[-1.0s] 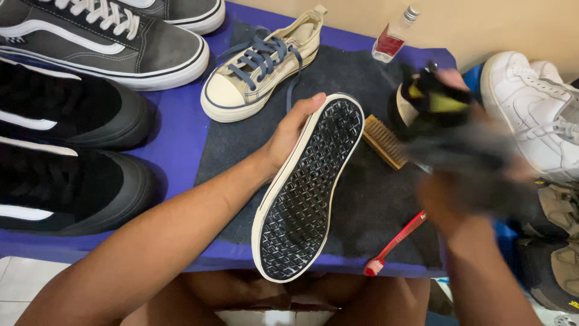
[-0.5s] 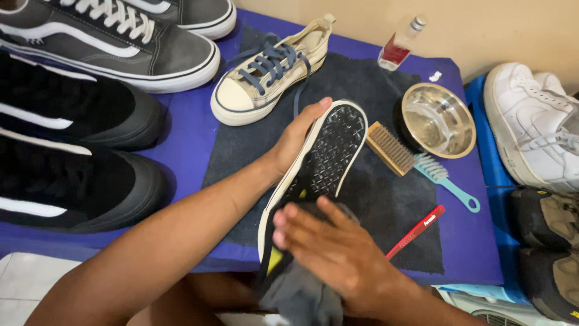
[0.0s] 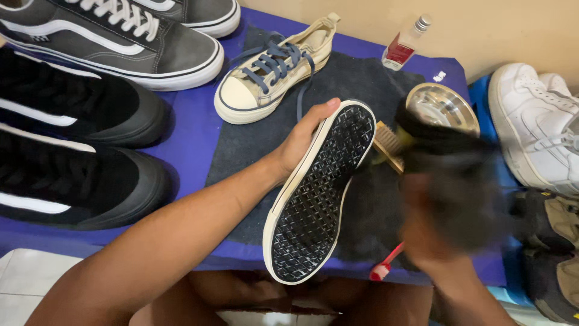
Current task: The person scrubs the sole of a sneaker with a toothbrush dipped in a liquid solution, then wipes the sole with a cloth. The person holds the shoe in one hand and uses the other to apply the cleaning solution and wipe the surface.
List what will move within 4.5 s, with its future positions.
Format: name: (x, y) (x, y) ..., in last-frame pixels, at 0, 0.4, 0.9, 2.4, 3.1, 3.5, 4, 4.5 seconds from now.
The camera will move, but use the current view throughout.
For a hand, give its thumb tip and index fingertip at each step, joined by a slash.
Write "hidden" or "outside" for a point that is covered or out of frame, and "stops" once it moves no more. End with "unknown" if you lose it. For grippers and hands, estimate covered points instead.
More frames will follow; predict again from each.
cream sneaker with black sole: (318, 191) (315, 185) (317, 194) (304, 193) (311, 191) (313, 191) stops
gray cloth with black and yellow patch: (452, 177) (300, 264) (439, 162) (324, 197) (341, 216) (326, 247) (328, 283) (336, 281)
left hand: (337, 103)/(352, 133) (333, 103)/(353, 127) (335, 105)/(356, 130) (328, 104)/(344, 122) (333, 104)/(354, 128) (330, 104)/(348, 132) stops
right hand: (407, 187)/(433, 152) (305, 257)/(278, 245) (420, 151)/(454, 136) (347, 196)/(314, 165) (340, 225)/(336, 182) (341, 242)/(310, 219) (342, 283)/(311, 261) (338, 307)/(320, 246)

